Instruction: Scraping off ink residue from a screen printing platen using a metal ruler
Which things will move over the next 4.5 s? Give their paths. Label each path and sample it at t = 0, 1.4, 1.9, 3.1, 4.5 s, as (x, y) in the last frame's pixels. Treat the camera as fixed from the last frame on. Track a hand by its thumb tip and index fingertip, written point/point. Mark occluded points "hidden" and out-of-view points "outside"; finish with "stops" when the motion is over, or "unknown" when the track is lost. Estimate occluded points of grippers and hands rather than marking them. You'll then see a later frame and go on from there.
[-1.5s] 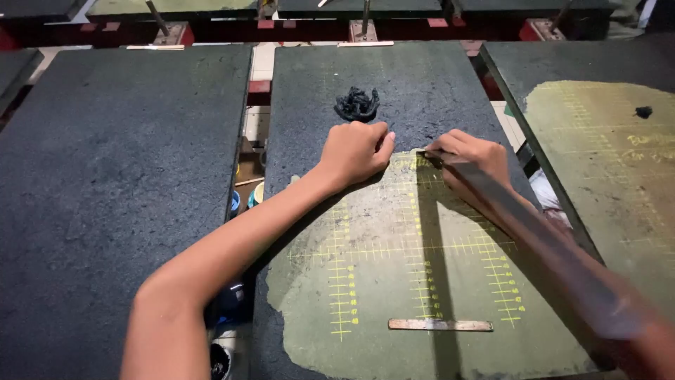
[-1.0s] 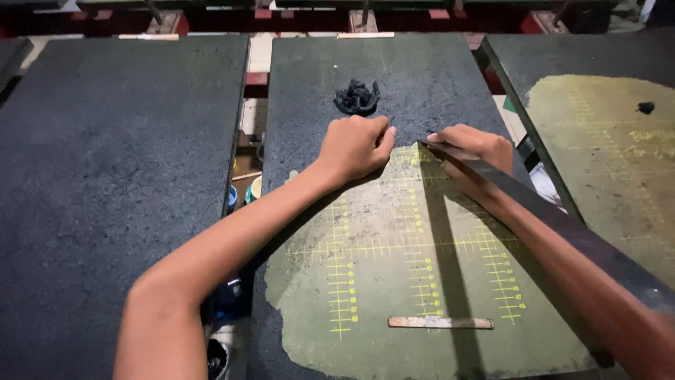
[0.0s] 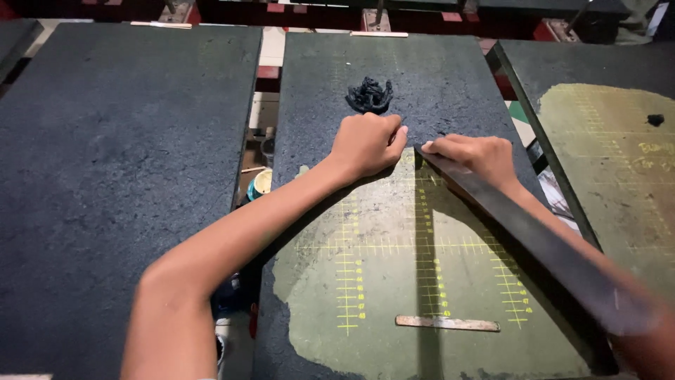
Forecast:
long metal ruler: (519, 224) hidden (457, 252) (430, 245) (549, 240)
right hand: (430, 158)/(434, 152) (429, 132)/(424, 138) (422, 146)/(426, 156) (420, 152)/(422, 159) (458, 128)/(441, 130)

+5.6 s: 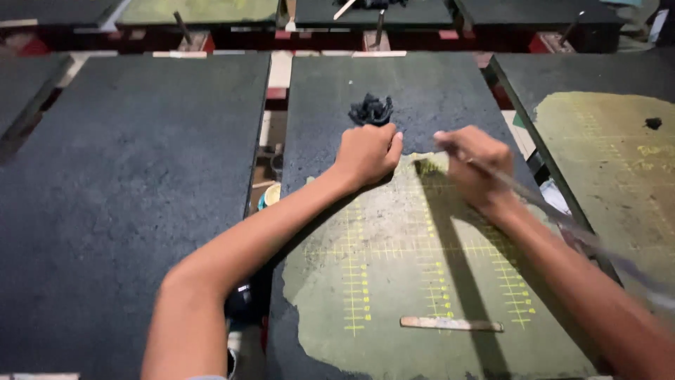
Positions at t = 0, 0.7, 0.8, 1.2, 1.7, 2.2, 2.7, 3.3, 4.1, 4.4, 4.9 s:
long metal ruler: (548, 216) (490, 250) (493, 245) (578, 141) (586, 117) (590, 109) (603, 99) (588, 100) (596, 97) (597, 96) (587, 96)
left hand: (401, 139)/(386, 146) (404, 154)/(406, 152) (404, 155)/(406, 153) (407, 155)/(409, 152) (405, 154)/(401, 150) (401, 152)/(396, 143) (428, 158)/(422, 143) (416, 150)/(405, 136) (417, 152)/(414, 147) (410, 151)/(403, 141) (418, 149)/(413, 136)
right hand: (442, 144)/(435, 145) (437, 154)/(437, 160) (440, 151)/(438, 158) (470, 125)/(475, 126) (468, 120)/(468, 127) (464, 126)/(467, 132) (461, 128)/(463, 133) stops

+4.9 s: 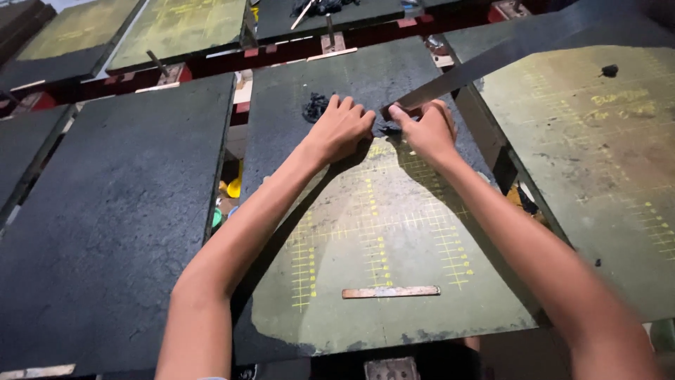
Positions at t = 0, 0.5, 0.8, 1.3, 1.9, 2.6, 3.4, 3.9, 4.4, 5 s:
long metal ruler: (498, 56) (505, 54) (506, 54) (506, 62) (519, 60) (528, 65) (544, 63) (534, 68) (542, 62) (530, 67)
left hand: (371, 135)/(362, 123) (349, 114)/(369, 108) (370, 146)/(370, 132) (372, 138)/(363, 130) (390, 126)/(375, 118) (379, 136)/(369, 130) (380, 135)/(377, 138) (388, 134)/(382, 123) (393, 119)/(387, 107) (379, 132)/(378, 122)
right hand: (393, 111)/(397, 108) (394, 113)/(397, 113) (393, 112)/(395, 110) (397, 114)/(397, 113) (402, 112)/(406, 112) (411, 102)/(417, 123) (412, 96)/(421, 127) (412, 98)/(420, 126) (415, 93)/(422, 116) (416, 95)/(422, 119)

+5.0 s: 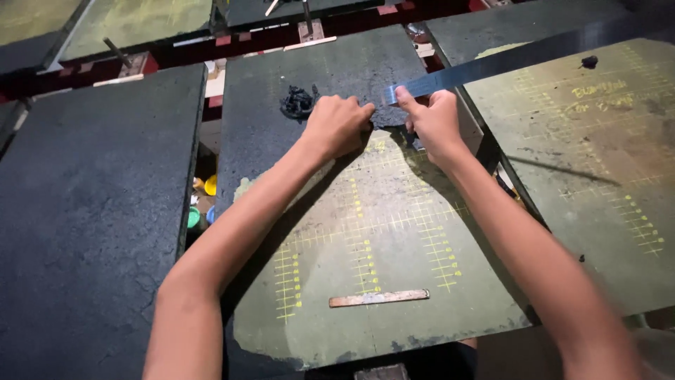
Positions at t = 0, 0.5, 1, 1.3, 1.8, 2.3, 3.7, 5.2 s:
long metal ruler: (517, 58) (535, 51) (525, 53) (522, 51) (524, 48) (522, 53) (511, 55) (500, 55)
left hand: (363, 127)/(361, 116) (376, 112)/(377, 102) (365, 129)/(365, 127) (372, 126)/(356, 122) (369, 134)/(362, 122) (366, 128)/(354, 123) (357, 116)/(346, 107) (336, 111)/(327, 127)

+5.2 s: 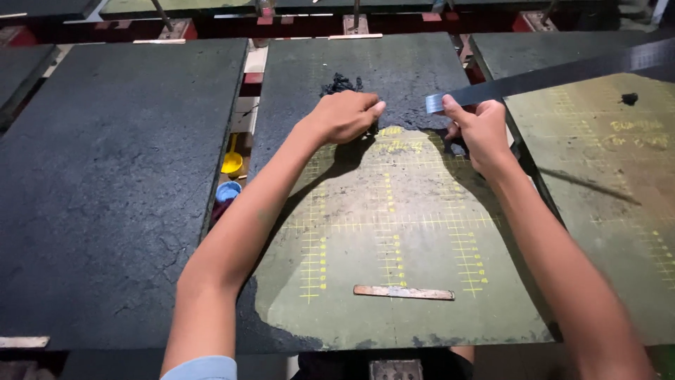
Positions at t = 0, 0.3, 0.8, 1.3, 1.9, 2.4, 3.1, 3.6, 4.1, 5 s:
long metal ruler: (554, 76) (549, 78) (548, 77) (546, 75) (543, 76) (540, 74) (543, 68) (555, 69) (558, 128) (573, 119)
clump of black ink residue: (342, 85) (342, 85) (342, 85) (342, 85) (347, 89) (345, 87) (343, 72) (391, 106) (408, 117) (406, 113)
left hand: (383, 104)/(368, 120) (396, 140)/(373, 121) (380, 127)/(362, 135) (366, 107)/(355, 112) (337, 78)/(350, 69) (353, 109)/(346, 73) (352, 84)/(340, 68) (393, 100)/(392, 89) (405, 117)/(405, 98) (394, 134)/(404, 75)
right hand: (447, 99)/(450, 112) (447, 101)/(449, 110) (447, 99)/(449, 109) (446, 100)/(448, 112) (442, 99)/(452, 126) (440, 99)/(446, 125) (432, 103)/(446, 138) (429, 106)/(430, 89) (427, 120)/(422, 108) (442, 96)/(422, 102)

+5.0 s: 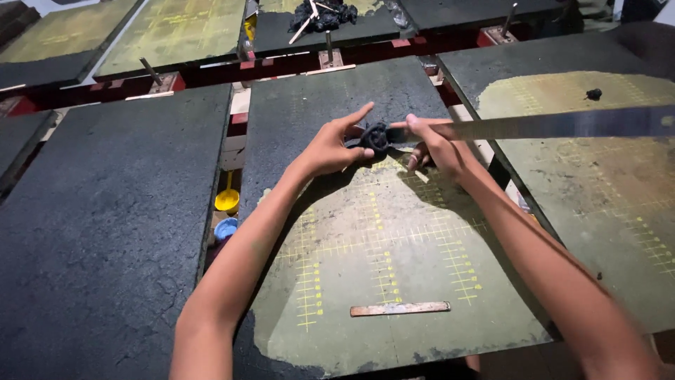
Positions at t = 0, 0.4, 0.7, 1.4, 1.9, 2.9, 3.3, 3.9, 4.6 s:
long metal ruler: (533, 127) (533, 128) (509, 89) (528, 133) (492, 218) (457, 278) (461, 277) (445, 259) (463, 278)
clump of black ink residue: (376, 140) (376, 113) (368, 130) (310, 113) (299, 114) (273, 115) stops
left hand: (374, 159)/(375, 104) (370, 120)/(372, 91) (401, 145)/(398, 114) (344, 113)/(316, 116) (330, 123)/(337, 86) (344, 124)/(325, 100) (312, 125)/(309, 86) (329, 125)/(302, 104) (325, 125)/(298, 102)
right hand: (411, 120)/(394, 126) (427, 100)/(400, 106) (408, 109)/(387, 119) (415, 109)/(406, 111) (403, 131)/(404, 122) (435, 189)/(429, 184) (439, 181)/(432, 177) (451, 181)/(442, 183) (437, 190)/(428, 183)

